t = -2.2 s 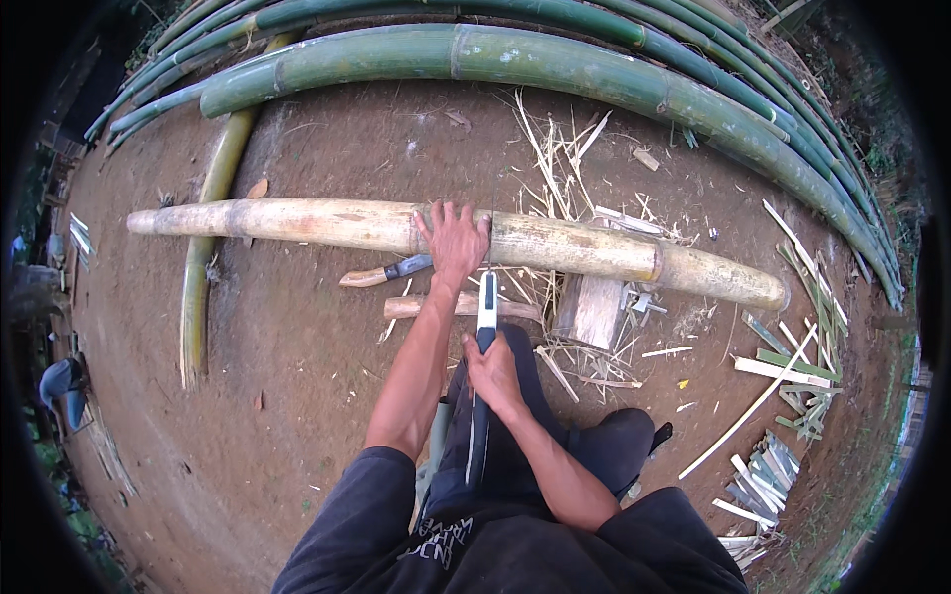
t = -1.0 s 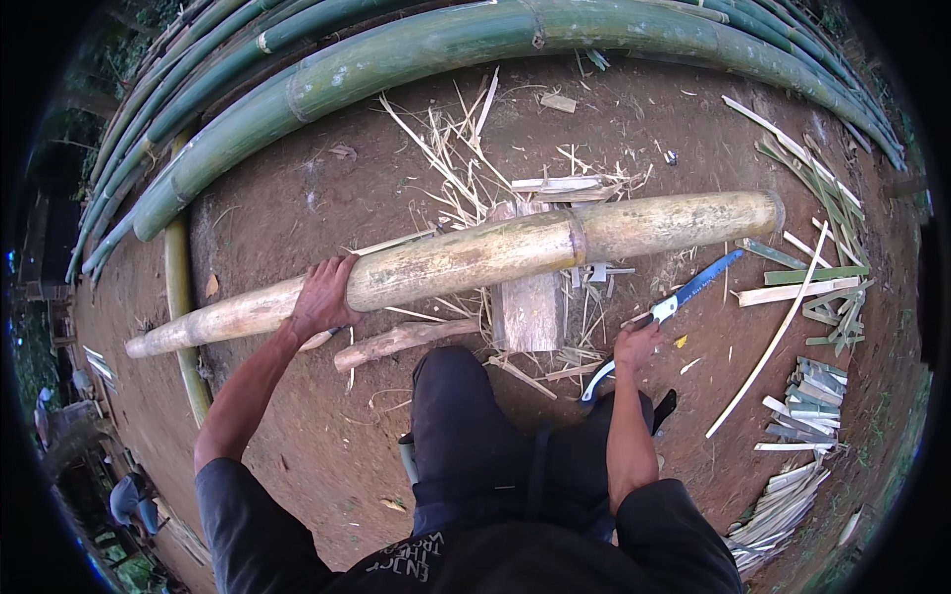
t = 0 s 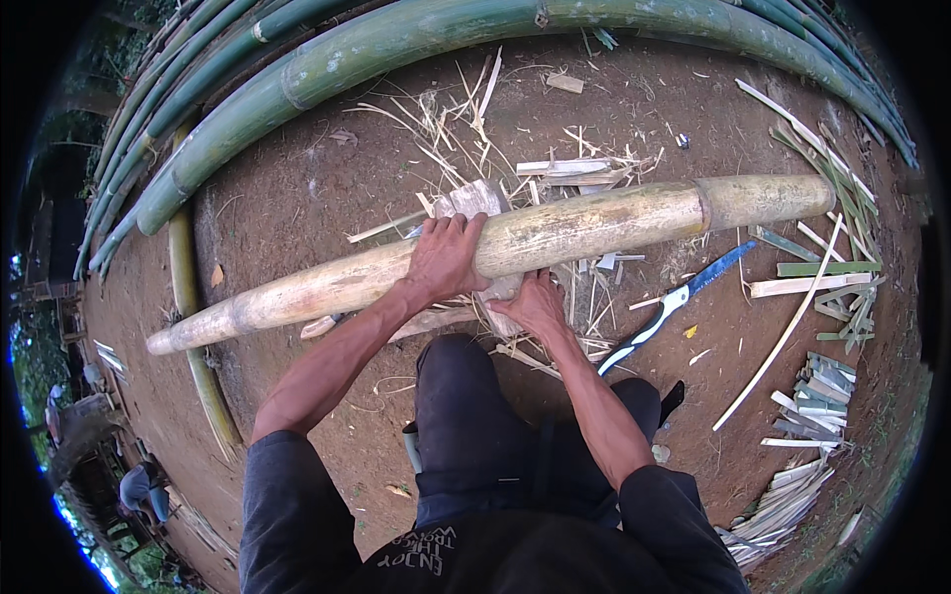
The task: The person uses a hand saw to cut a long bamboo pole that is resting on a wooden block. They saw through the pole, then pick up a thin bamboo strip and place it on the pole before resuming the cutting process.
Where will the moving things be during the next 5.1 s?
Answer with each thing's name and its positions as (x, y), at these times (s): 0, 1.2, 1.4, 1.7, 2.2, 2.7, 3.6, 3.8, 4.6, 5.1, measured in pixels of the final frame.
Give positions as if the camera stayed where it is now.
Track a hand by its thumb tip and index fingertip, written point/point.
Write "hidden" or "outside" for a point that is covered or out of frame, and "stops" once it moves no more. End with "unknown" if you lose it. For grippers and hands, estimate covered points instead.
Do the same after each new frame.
long pale bamboo pole: (475, 249) (483, 252) (491, 247) (499, 233) (494, 223) (485, 236) (478, 246) stops
hand saw with blue and white handle: (676, 298) (676, 298) (676, 298) (676, 298) (676, 299) (682, 297) (689, 296) (690, 302) (636, 296) (623, 302)
short wooden club: (421, 321) (421, 321) (421, 321) (421, 321) (421, 321) (421, 321) (421, 321) (389, 332) (366, 338) (366, 338)
left hand: (484, 283)/(480, 216) (503, 283)/(500, 216) (512, 276)/(508, 209) (517, 278)/(512, 205) (479, 276)/(479, 211) (490, 282)/(486, 212) (444, 324)/(425, 304) (422, 329)/(418, 307) (507, 304)/(476, 290) (503, 306)/(473, 288)
right hand: (492, 307)/(539, 255) (497, 318)/(533, 271) (495, 315)/(532, 268) (504, 309)/(534, 272) (619, 342)/(645, 337) (628, 326)/(644, 333) (606, 312)/(628, 311) (604, 322)/(629, 322) (563, 297)/(573, 301) (544, 308)/(557, 308)

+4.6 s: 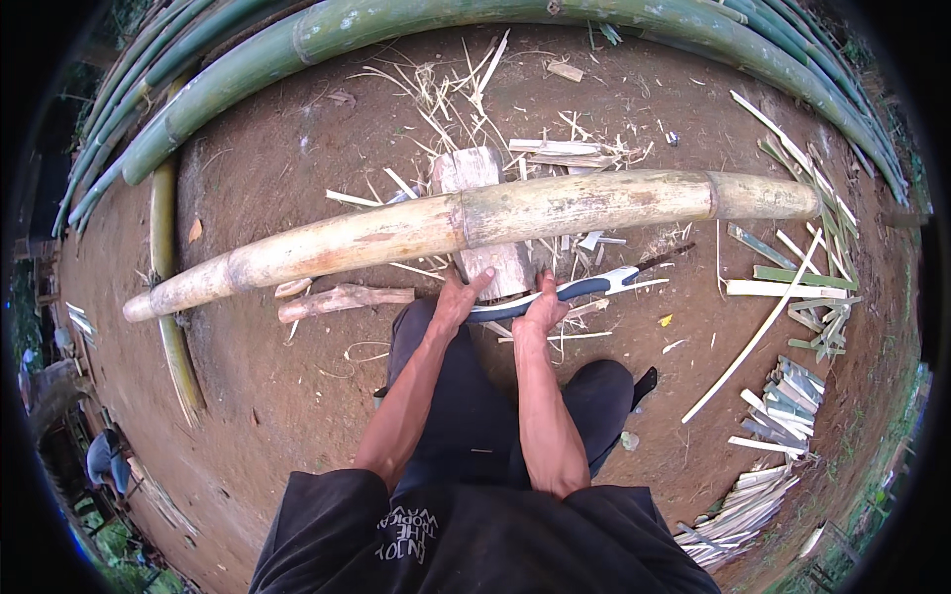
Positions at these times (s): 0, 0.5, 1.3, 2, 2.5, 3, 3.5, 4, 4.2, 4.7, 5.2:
long pale bamboo pole: (468, 218) (468, 218) (472, 205) (476, 202) (481, 196) (475, 198) (479, 202) (478, 203) (480, 204) (481, 203) (486, 199)
hand saw with blue and white handle: (620, 278) (607, 281) (721, 304) (569, 285) (561, 286) (570, 290) (574, 290) (566, 290) (563, 292) (561, 292) (560, 268)
thick wooden block: (489, 251) (483, 253) (513, 264) stops
left hand: (494, 271)/(462, 257) (490, 273)/(459, 255) (525, 185)/(503, 176) (520, 180)/(500, 181) (520, 178)/(496, 173) (517, 178)/(496, 172) (522, 180)/(501, 180) stops
right hand: (548, 272)/(556, 278) (528, 280)/(541, 282) (647, 359)/(649, 344) (569, 362)/(576, 341) (555, 363)/(564, 342) (559, 360)/(574, 337) (569, 355)/(583, 332) (562, 355)/(576, 331) (559, 357)/(574, 333) (556, 357)/(572, 345) (555, 333)/(570, 330)

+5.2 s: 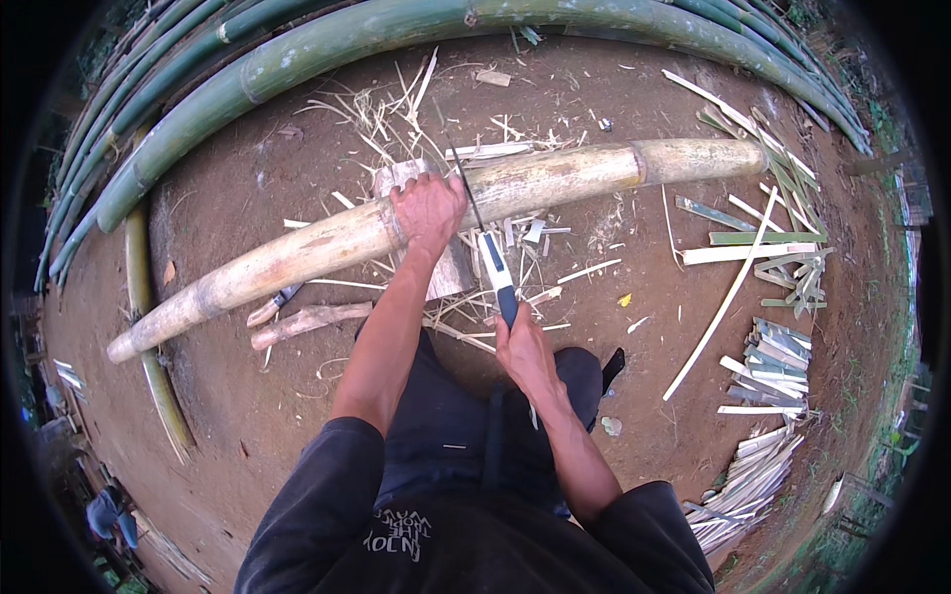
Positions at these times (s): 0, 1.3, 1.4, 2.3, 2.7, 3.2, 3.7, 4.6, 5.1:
hand saw with blue and white handle: (492, 255) (507, 296) (498, 277) (490, 259) (496, 270) (509, 303) (490, 244) (485, 226) (492, 243)
left hand: (450, 177)/(434, 183) (443, 179)/(431, 188) (441, 181)/(430, 189) (446, 182)/(439, 191) (441, 184)/(435, 191) (438, 182)/(433, 190) (444, 180)/(441, 191) (421, 191)/(407, 199) (419, 190)/(408, 198)
right hand: (500, 320)/(516, 316) (512, 353)/(529, 351) (504, 338)/(522, 336) (494, 326)/(513, 327) (503, 344)/(521, 345) (509, 355)/(527, 353) (498, 314)/(516, 314) (491, 291)/(508, 292) (496, 309)/(516, 310)

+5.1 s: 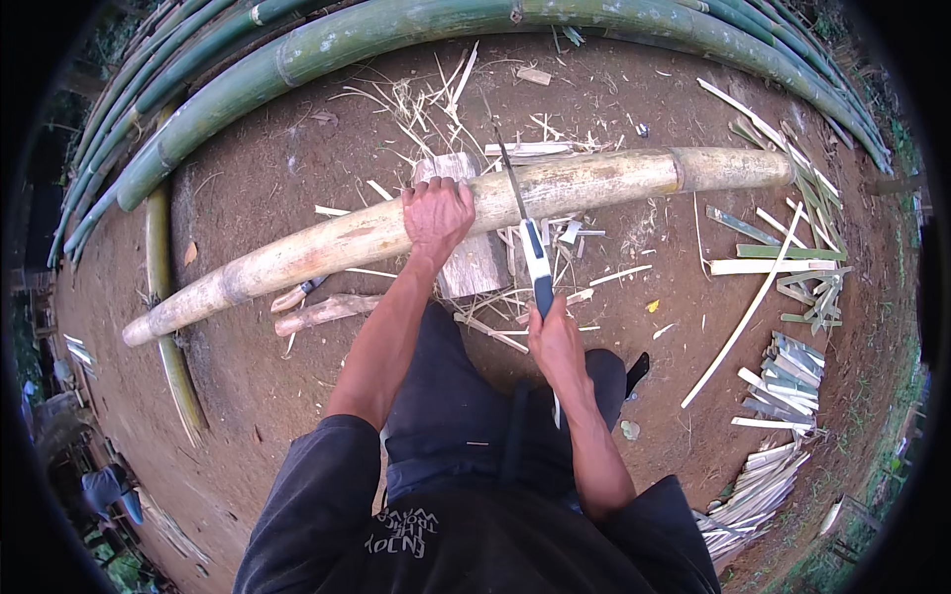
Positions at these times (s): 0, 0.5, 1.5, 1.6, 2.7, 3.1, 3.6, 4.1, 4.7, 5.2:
hand saw with blue and white handle: (532, 242) (548, 315) (530, 238) (531, 253) (530, 228) (527, 223) (528, 243) (557, 326) (534, 233) (533, 234)
right hand: (532, 308)/(551, 310) (546, 369)/(564, 372) (536, 316)/(554, 320) (537, 331)/(556, 334) (533, 313)/(550, 315) (532, 307)/(549, 312) (533, 325)/(550, 326) (548, 369)/(567, 368) (537, 318)/(555, 319) (535, 318)/(553, 319)

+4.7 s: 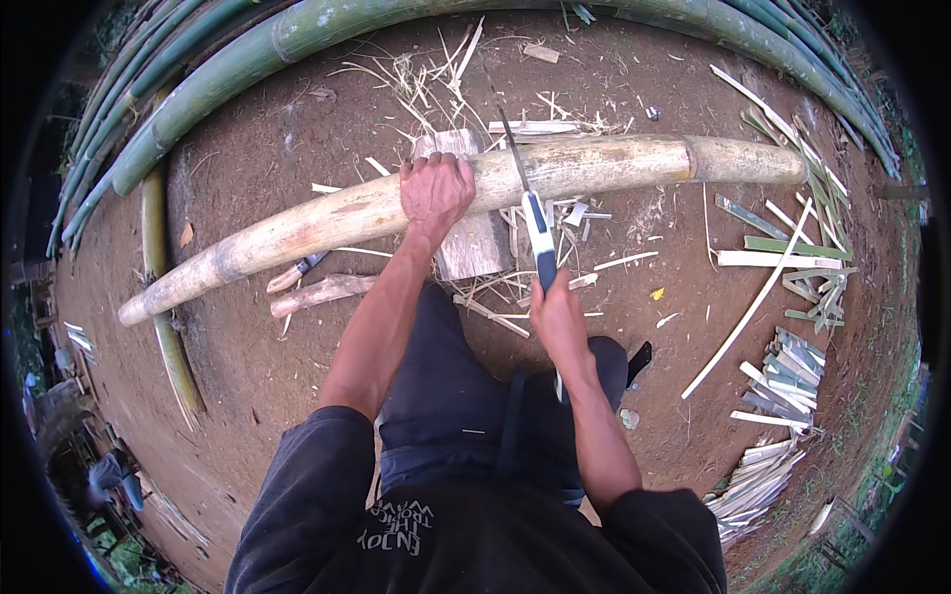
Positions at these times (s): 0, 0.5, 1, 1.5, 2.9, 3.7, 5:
hand saw with blue and white handle: (535, 214) (534, 215) (548, 299) (555, 316) (529, 190) (533, 206) (530, 184)
right hand: (536, 302)/(555, 304) (534, 302)/(553, 304) (543, 349)/(560, 348) (543, 361)/(561, 362) (532, 288)/(550, 292) (533, 295)/(552, 296) (529, 270)/(546, 276)

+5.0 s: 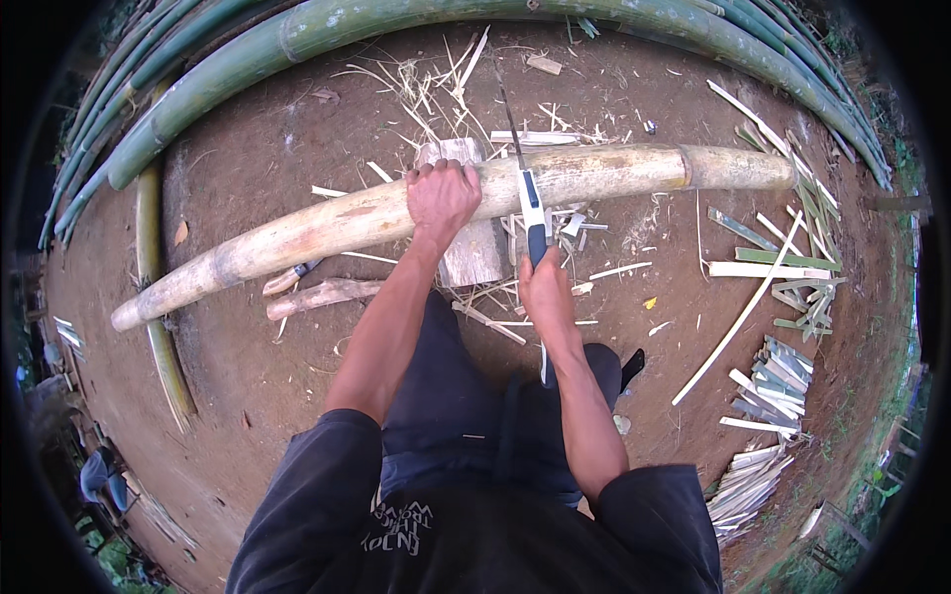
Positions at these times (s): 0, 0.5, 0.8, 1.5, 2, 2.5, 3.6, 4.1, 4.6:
hand saw with blue and white handle: (529, 193) (532, 222) (531, 208) (570, 274) (545, 282) (561, 321) (537, 267) (560, 334) (555, 320)
right hand: (527, 278)/(543, 284) (534, 302)/(550, 305) (530, 283)/(548, 287) (564, 338)/(579, 318) (546, 333)/(562, 322) (548, 356)/(567, 351) (536, 326)/(558, 324) (546, 362)/(567, 360) (544, 356)/(564, 354)

